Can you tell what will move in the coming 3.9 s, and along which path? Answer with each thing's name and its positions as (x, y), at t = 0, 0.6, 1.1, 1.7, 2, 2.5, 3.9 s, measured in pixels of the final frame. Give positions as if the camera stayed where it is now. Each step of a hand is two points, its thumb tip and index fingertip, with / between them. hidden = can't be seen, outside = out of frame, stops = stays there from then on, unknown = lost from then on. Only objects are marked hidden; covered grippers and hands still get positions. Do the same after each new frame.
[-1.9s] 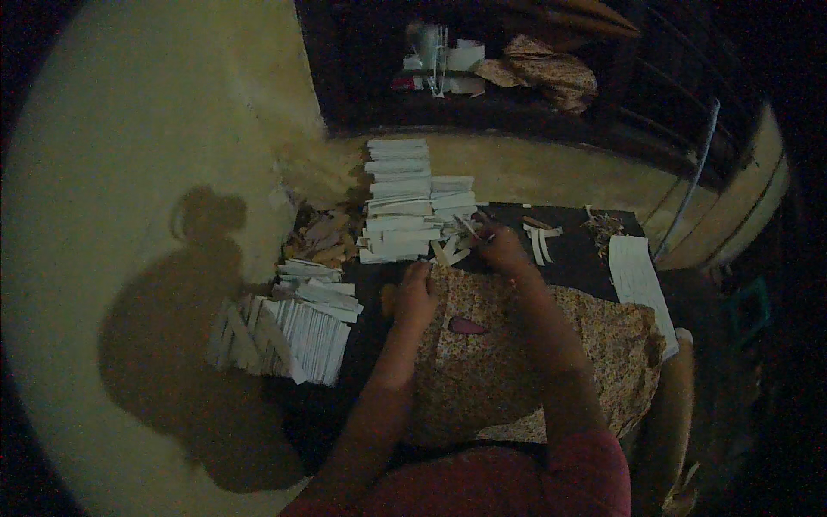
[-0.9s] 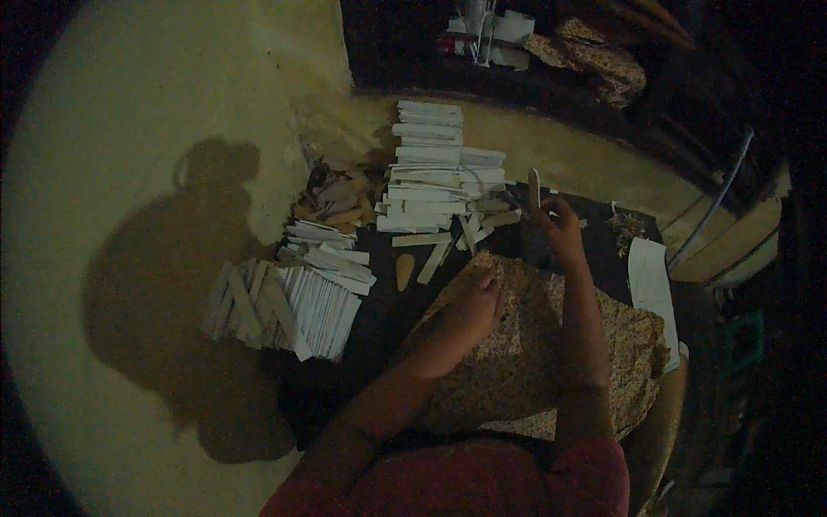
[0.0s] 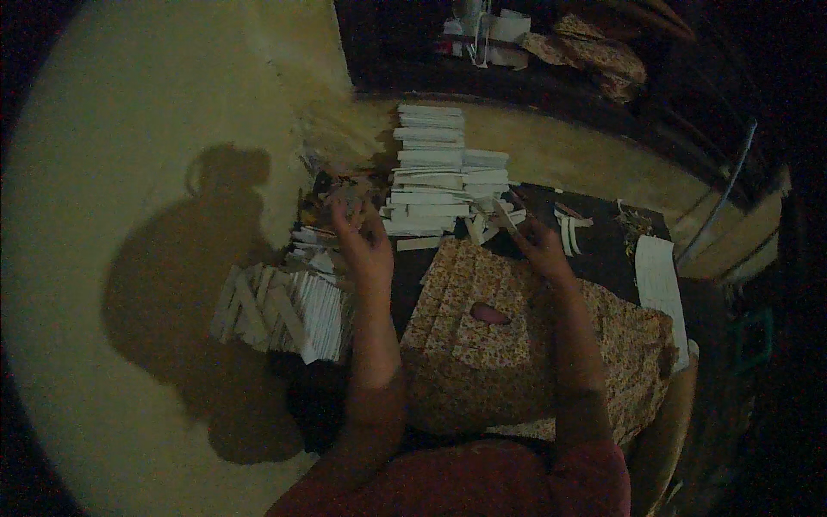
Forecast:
white flat strip: (505, 217) (505, 184) (498, 175) hidden hidden hidden hidden
white flat strip: hidden hidden hidden (433, 267) (424, 264) (426, 241) hidden
left hand: (377, 217)/(360, 205) (442, 254)/(435, 235) (445, 255)/(441, 245) (472, 304)/(471, 298) (472, 303)/(470, 298) (434, 244)/(428, 230) (419, 245)/(411, 233)
right hand: (517, 237)/(521, 234) (520, 188)/(523, 179) (505, 184)/(506, 174) (449, 264)/(433, 243) (447, 263)/(437, 249) (443, 251)/(432, 238) (439, 160)/(436, 155)

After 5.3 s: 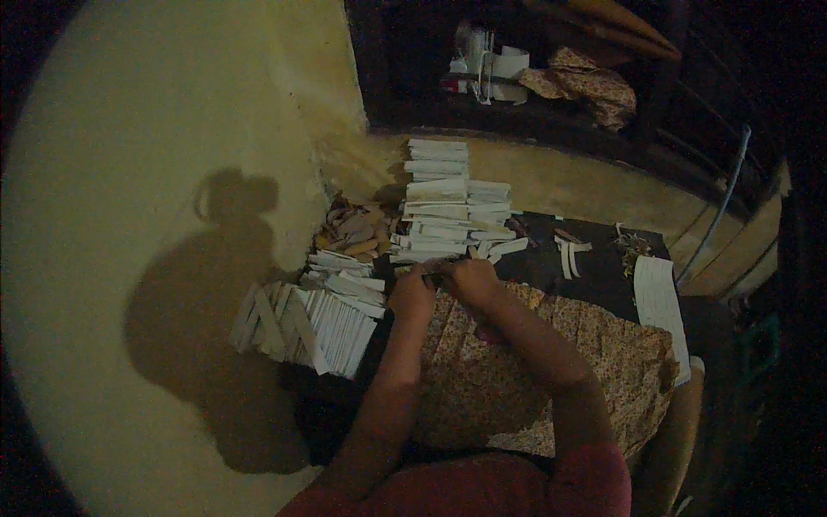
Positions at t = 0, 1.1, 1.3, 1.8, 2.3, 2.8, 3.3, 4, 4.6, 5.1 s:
white flat strip: (432, 268) (442, 268) (450, 260) (436, 231) hidden hidden hidden hidden hidden hidden
left hand: (425, 279)/(419, 271) (431, 271)/(421, 253) (432, 266)/(421, 253) (433, 270)/(420, 252) (440, 278)/(425, 255) (443, 281)/(428, 255) (445, 281)/(428, 257) (442, 286)/(430, 276) (447, 284)/(441, 273) (470, 299)/(467, 292)
right hand: (448, 282)/(445, 271) (463, 279)/(465, 269) (482, 270)/(482, 263) (450, 241)/(454, 236) (450, 251)/(442, 239) (460, 203)/(459, 191) (459, 202)/(459, 195) (482, 240)/(485, 235) (479, 262)/(482, 250) (497, 252)/(502, 237)

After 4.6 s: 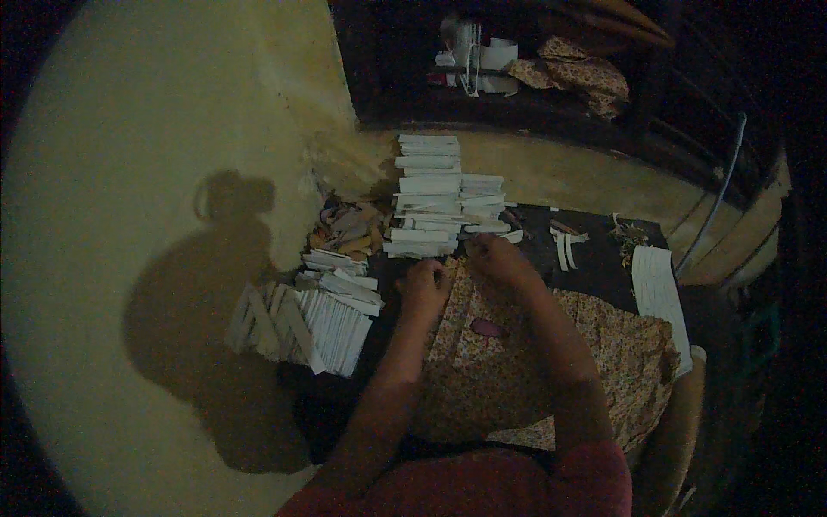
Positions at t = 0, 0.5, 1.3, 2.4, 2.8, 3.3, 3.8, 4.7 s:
white flat strip: hidden (491, 246) (483, 190) (485, 187) (478, 177) hidden hidden hidden
left hand: (442, 278)/(437, 268) (466, 294)/(462, 286) (465, 286)/(459, 279) (464, 285)/(455, 274) (463, 281)/(453, 268) (456, 275)/(458, 259) (463, 281)/(464, 266) (450, 271)/(449, 257)
right hand: (474, 256)/(476, 243) (492, 245)/(497, 229) (491, 199)/(491, 189) (499, 200)/(496, 184) (487, 176)/(483, 168) (492, 230)/(489, 221) (488, 246)/(485, 241) (518, 235)/(521, 222)

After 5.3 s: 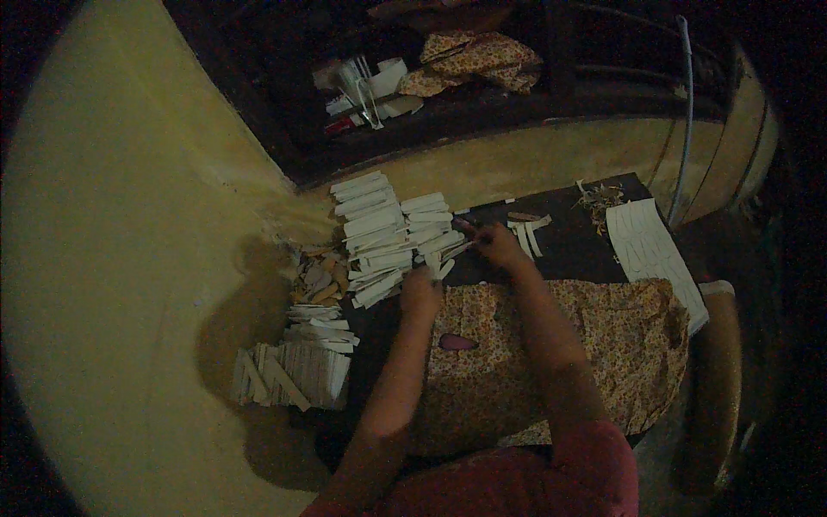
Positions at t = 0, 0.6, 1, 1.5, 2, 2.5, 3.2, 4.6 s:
white round-ended strip: hidden (466, 239) (483, 251) (506, 237) (512, 236) (401, 287) (327, 296) (327, 296)
right hand: (475, 249)/(476, 238) (487, 235)/(487, 234) (489, 232)/(485, 231) (507, 219)/(495, 213) (515, 219)/(499, 207) (402, 271)/(398, 263) (454, 224)/(450, 221) (449, 271)/(460, 261)

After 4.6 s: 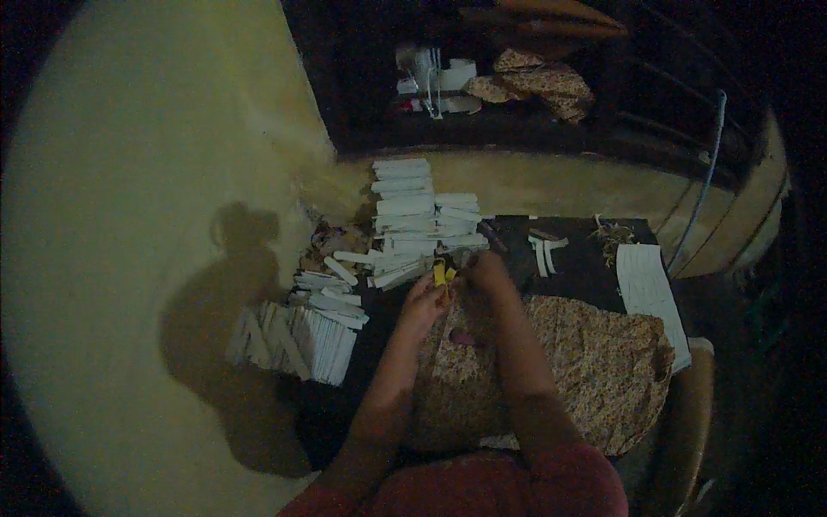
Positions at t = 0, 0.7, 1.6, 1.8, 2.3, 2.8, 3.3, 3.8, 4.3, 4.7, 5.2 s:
gold-backed white strip: (441, 274) (427, 283) (427, 267) (428, 268) (435, 278) (437, 280) (435, 273) (416, 289) (398, 304) (371, 326) (371, 322)
left hand: (441, 285)/(440, 271) (422, 278)/(436, 273) (422, 274)/(430, 271) (426, 274)/(434, 270) (434, 283)/(439, 278) (444, 289)/(448, 287) (438, 287)/(433, 280) (435, 292)/(427, 281) (406, 324)/(390, 300) (412, 368)/(389, 339) (420, 365)/(401, 341)
right hand: (460, 272)/(472, 265) (462, 252)/(467, 247) (439, 274)/(440, 265) (436, 270)/(437, 264) (438, 274)/(434, 262) (443, 277)/(438, 269) (446, 276)/(443, 269) (444, 276)/(441, 272) (407, 296)/(405, 290) (388, 310)/(383, 304) (407, 281)/(401, 266)

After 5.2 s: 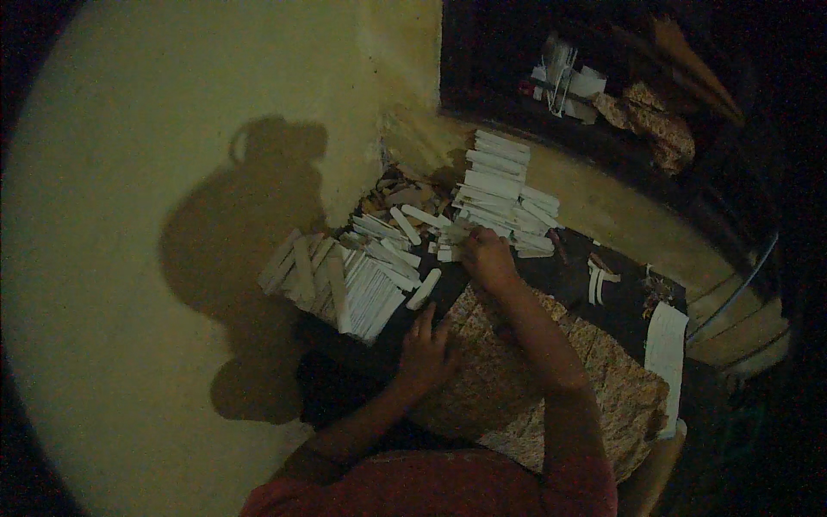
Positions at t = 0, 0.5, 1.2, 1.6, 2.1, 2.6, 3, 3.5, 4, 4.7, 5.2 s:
floral patterned fabric: (543, 381) (543, 381) (543, 381) (543, 381) (547, 380) (546, 375) (547, 373) (550, 378) (544, 401) stops
white flat strip: hidden (455, 254) (492, 167) (497, 185) hidden hidden hidden hidden hidden hidden hidden
white round-ended strip: hidden hidden hidden hidden hidden hidden hidden hidden (538, 313) (538, 309) (465, 259)
left hand: (455, 348)/(445, 318) (456, 344)/(447, 319) (452, 346)/(445, 317) (447, 343)/(440, 321) (454, 316)/(438, 302) (463, 287)/(454, 272) (451, 285)/(450, 266) (465, 292)/(466, 275) (472, 402)/(488, 387) (468, 400)/(490, 391) (474, 384)/(488, 369)
right hand: (467, 258)/(466, 242) (464, 263)/(463, 248) (494, 179)/(490, 170) (538, 236)/(540, 225) (553, 332)/(553, 320) (536, 340)/(540, 326) (530, 343)/(527, 325) (552, 305)/(552, 283) (564, 317)/(559, 298) (553, 321)/(552, 302) (486, 269)/(490, 252)

